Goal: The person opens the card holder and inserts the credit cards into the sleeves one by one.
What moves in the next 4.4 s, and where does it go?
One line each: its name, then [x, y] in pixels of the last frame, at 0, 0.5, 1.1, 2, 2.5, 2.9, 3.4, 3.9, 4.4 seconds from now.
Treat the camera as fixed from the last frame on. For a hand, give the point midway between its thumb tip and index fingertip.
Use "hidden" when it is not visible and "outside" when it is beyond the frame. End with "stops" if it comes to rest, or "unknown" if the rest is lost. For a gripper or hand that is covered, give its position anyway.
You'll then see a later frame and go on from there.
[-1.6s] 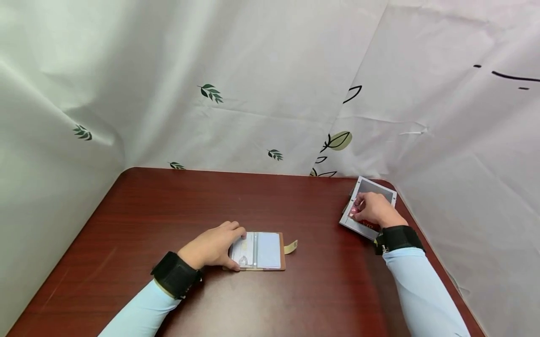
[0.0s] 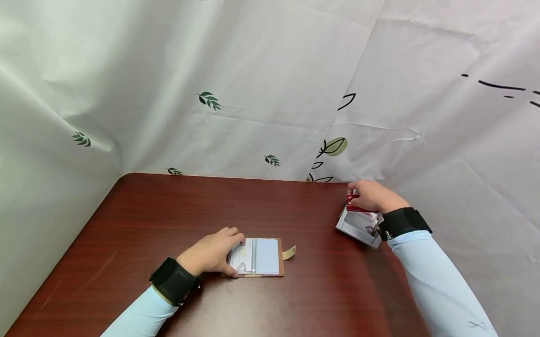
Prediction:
red credit card: [354, 199] [307, 212] [256, 249] [256, 261] [262, 261] [264, 262] [266, 259] stops
left hand: [241, 264] [241, 264] [241, 264] [239, 265] [239, 264] [239, 265] [243, 265] [266, 263] [272, 268]
right hand: [354, 202] [312, 213] [256, 251] [252, 265] [257, 263] [258, 261] [262, 248] [348, 191] [357, 220]

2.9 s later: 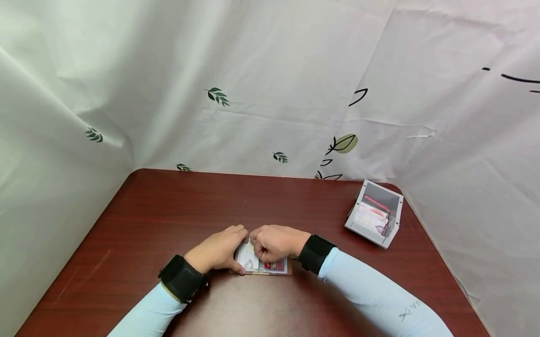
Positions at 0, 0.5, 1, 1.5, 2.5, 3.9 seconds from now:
red credit card: [272, 259] [274, 257] [275, 255] [277, 256] [276, 255] [249, 252]
white illustrated credit card: [370, 221] [370, 221] [370, 221] [368, 218] [370, 202] [270, 245]
left hand: [246, 261] [250, 262] [273, 261] [280, 266] [282, 256] [245, 259]
right hand: [265, 259] [270, 245] [358, 189] [366, 219] [373, 198] [275, 235]

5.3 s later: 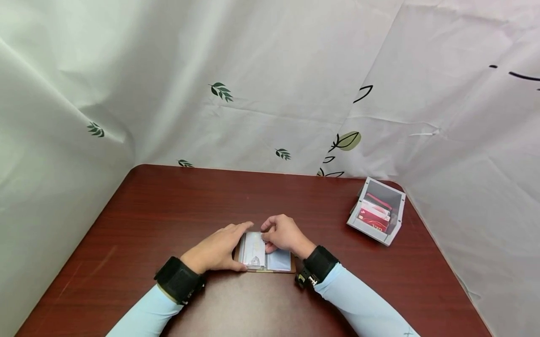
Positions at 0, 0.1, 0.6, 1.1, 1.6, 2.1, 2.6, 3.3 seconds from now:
brown card holder with clear sleeves: [266, 254] [266, 254] [266, 252] [267, 252] [282, 253] [281, 256] [282, 258] hidden
left hand: [251, 249] [251, 248] [242, 247] [246, 243] [287, 247] stops
right hand: [263, 237] [267, 237] [309, 253] [309, 253] [308, 252] [287, 251] [279, 253] unknown

